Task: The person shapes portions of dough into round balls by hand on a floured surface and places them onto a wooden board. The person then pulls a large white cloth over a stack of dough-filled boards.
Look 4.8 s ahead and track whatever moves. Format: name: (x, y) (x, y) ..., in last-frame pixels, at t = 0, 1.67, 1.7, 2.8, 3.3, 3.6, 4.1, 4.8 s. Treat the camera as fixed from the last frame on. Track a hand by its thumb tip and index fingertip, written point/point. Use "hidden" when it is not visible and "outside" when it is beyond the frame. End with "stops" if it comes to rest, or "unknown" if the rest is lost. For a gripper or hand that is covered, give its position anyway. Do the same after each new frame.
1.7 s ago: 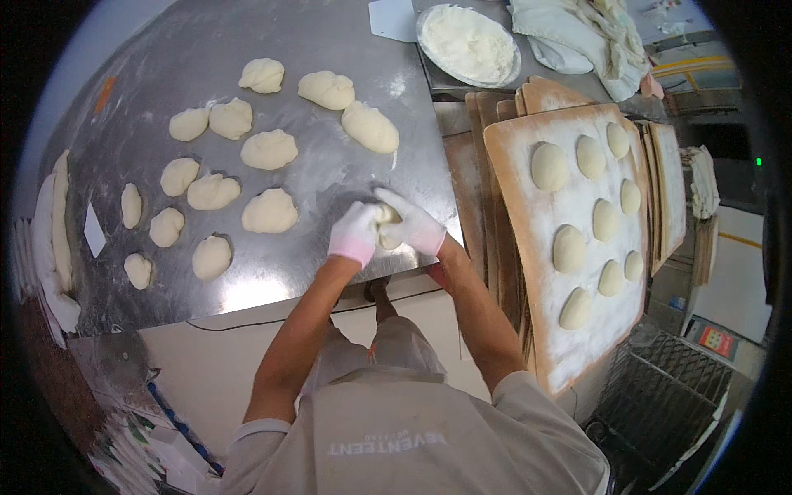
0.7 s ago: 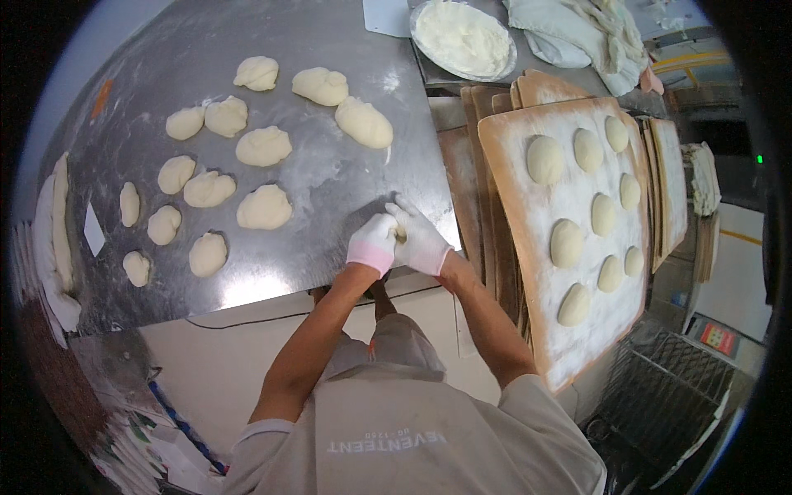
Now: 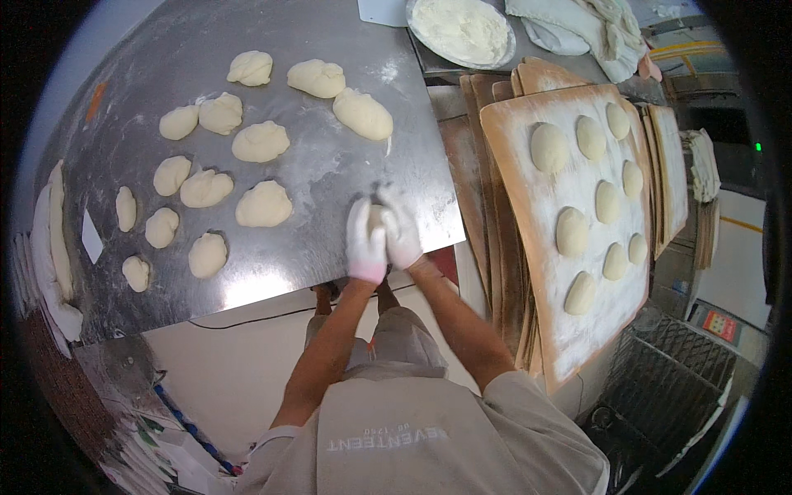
pale dough portion: (377, 220) hidden hidden (633, 296) stops
pale dough portion: (264, 205) (264, 205) (264, 205) (264, 205) (264, 205) (264, 205) (264, 205) (338, 169)
white plastic dough scraper: (92, 236) (92, 236) (92, 236) (92, 236) (87, 234) (107, 284) (137, 322) (320, 205)
left hand: (360, 223)/(355, 199) (324, 274)/(309, 248) (309, 267)/(293, 243) (134, 251)/(120, 242) (96, 238)/(87, 235) (115, 294)/(105, 286) (126, 331)/(129, 334) (292, 229)/(293, 224)
right hand: (382, 204)/(382, 187) (603, 251)/(603, 242) (596, 246)/(596, 235) (343, 194)/(346, 178) (373, 194)/(376, 188) (381, 190)/(387, 184) (359, 180)/(366, 168) (324, 162)/(332, 145)

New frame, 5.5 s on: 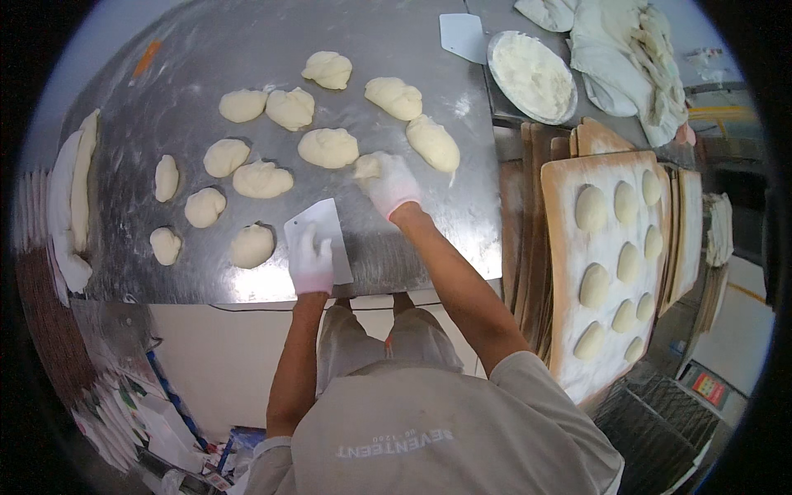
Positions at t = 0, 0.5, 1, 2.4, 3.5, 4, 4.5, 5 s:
pale dough portion: (370, 171) (378, 229) (378, 230) (415, 224) (440, 227) (428, 244) stops
white plastic dough scraper: (318, 241) (315, 240) (315, 240) (315, 240) (319, 244) (329, 233) (360, 212) (320, 238)
left hand: (309, 238)/(293, 219) (360, 235)/(356, 210) (363, 229)/(360, 215) (392, 224)/(388, 214) (331, 244)/(315, 226) (307, 252)/(300, 247) (340, 230)/(346, 223) (305, 239)/(313, 232)
right hand: (347, 183)/(357, 170) (377, 227)/(379, 199) (362, 221)/(367, 188) (391, 225)/(394, 199) (411, 238)/(408, 229) (332, 289)/(330, 262) (438, 226)/(447, 206) (424, 237)/(423, 221)

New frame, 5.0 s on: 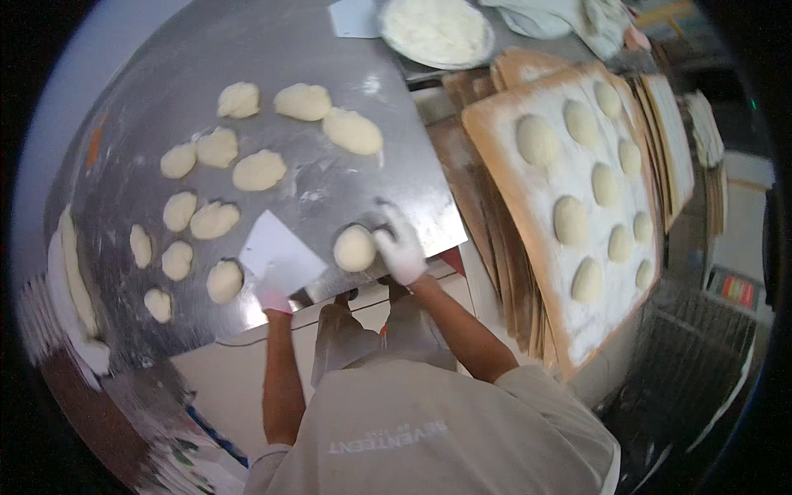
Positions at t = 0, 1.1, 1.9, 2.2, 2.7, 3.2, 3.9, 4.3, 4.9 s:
pale dough portion: (355, 249) (613, 307) (616, 293) (616, 300) stops
pale dough portion: (224, 281) (224, 281) (224, 281) (224, 281) (225, 281) (315, 164) (329, 257) stops
white plastic dough scraper: (281, 255) (335, 220) (362, 243) (319, 282) (222, 302) (226, 296) (223, 301) stops
left hand: (265, 261)/(272, 252) (321, 210)/(313, 201) (352, 217)/(349, 209) (291, 305)/(294, 297) (208, 322)/(214, 314) (201, 307)/(193, 299) (238, 281)/(229, 265) (254, 281)/(238, 263) (261, 285)/(245, 266)
right hand: (371, 224)/(368, 209) (634, 287)/(629, 283) (620, 281)/(626, 283) (545, 229)/(558, 211) (243, 275)/(242, 240) (297, 160)/(299, 151) (327, 228)/(320, 214) (392, 30)/(413, 14) (383, 54)/(398, 45)

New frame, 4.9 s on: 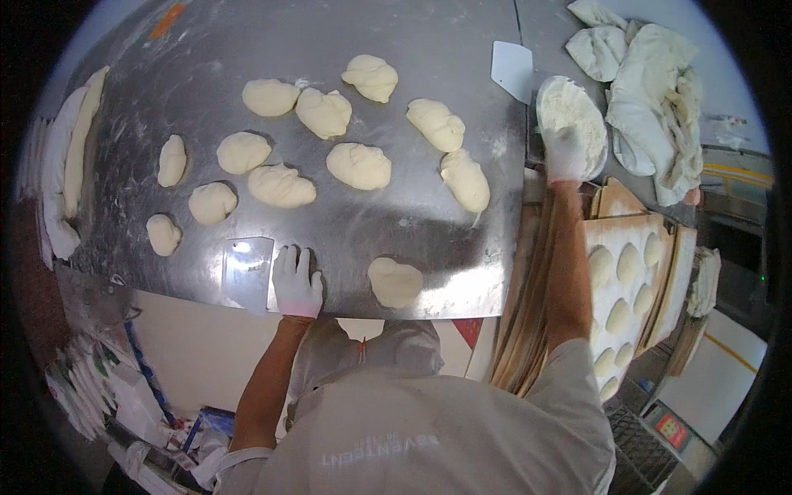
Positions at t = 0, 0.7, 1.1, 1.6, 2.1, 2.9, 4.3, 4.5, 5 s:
pale dough portion: (395, 282) (362, 292) (350, 292) (348, 296) (352, 271) (371, 280) (402, 275) (413, 284) (415, 296)
left hand: (305, 279)/(297, 253) (303, 270)/(294, 246) (336, 272)/(336, 259) (335, 281)/(334, 266) (334, 256)/(332, 249) (352, 272)/(354, 259) (383, 273)/(385, 264) (392, 279)/(391, 266) (390, 281)/(393, 276)
right hand: (532, 130)/(544, 128) (353, 282)/(354, 266) (348, 279)/(363, 250) (331, 281)/(334, 253) (338, 257)/(341, 229) (349, 271)/(350, 233) (382, 259)/(385, 233) (383, 272)/(385, 244) (400, 279)/(400, 257)

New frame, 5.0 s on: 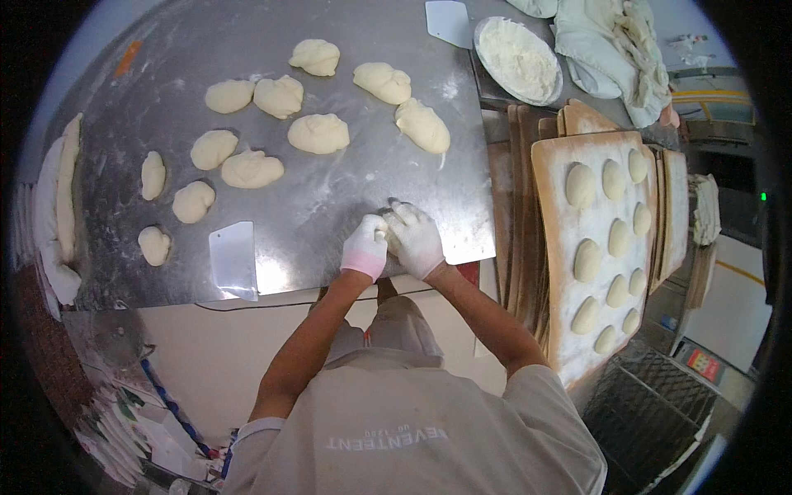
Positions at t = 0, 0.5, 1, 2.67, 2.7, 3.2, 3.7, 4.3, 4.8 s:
pale dough portion: (389, 235) (398, 210) (398, 210) (423, 220) (429, 233) (576, 362) (567, 360) (578, 367) (577, 367)
white plastic dough scraper: (233, 260) (242, 255) (283, 240) (370, 232) (376, 238) (313, 210) (307, 208) (305, 207) (330, 218)
left hand: (367, 234)/(369, 229) (242, 264)/(215, 255) (266, 243)/(246, 235) (336, 217)/(338, 199) (347, 216)/(347, 199) (302, 180)/(305, 175) (299, 177)/(301, 176) (298, 174)/(300, 175) (298, 209)/(301, 204)
right hand: (378, 233)/(374, 211) (319, 285)/(310, 269) (292, 271)/(287, 250) (421, 201)/(424, 191) (435, 203)/(433, 194) (596, 354)/(596, 348) (609, 320)/(618, 320) (585, 346)/(587, 347) (605, 331)/(610, 328)

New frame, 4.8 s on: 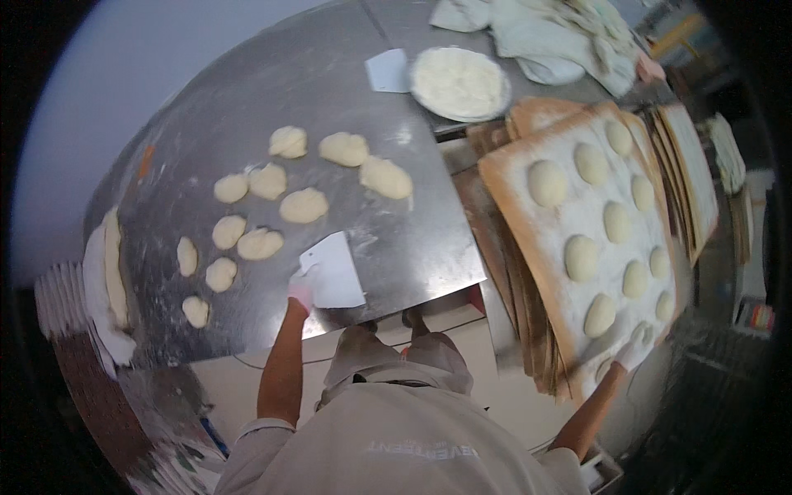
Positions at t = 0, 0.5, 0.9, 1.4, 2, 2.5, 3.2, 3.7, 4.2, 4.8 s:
pale dough portion: (260, 244) (260, 244) (295, 229) (299, 258) (308, 262) (307, 271) (329, 270) (339, 266) (357, 268) (365, 265)
white plastic dough scraper: (332, 272) (253, 298) (306, 274) (253, 298) stops
left hand: (298, 269)/(302, 265) (221, 299)/(230, 300) (269, 277)/(276, 274) (262, 283)/(250, 262) (294, 278)/(290, 253) (287, 273)/(288, 266) (299, 275)/(300, 264) (319, 269)/(319, 260) (334, 273)/(334, 265) (342, 269)/(340, 264)
right hand: (628, 324)/(635, 319) (329, 245)/(334, 225) (273, 241)/(285, 222) (286, 264)/(291, 249) (307, 272)/(304, 248) (295, 268)/(288, 248) (308, 270)/(297, 245) (318, 264)/(312, 239) (333, 271)/(327, 248) (345, 267)/(336, 245)

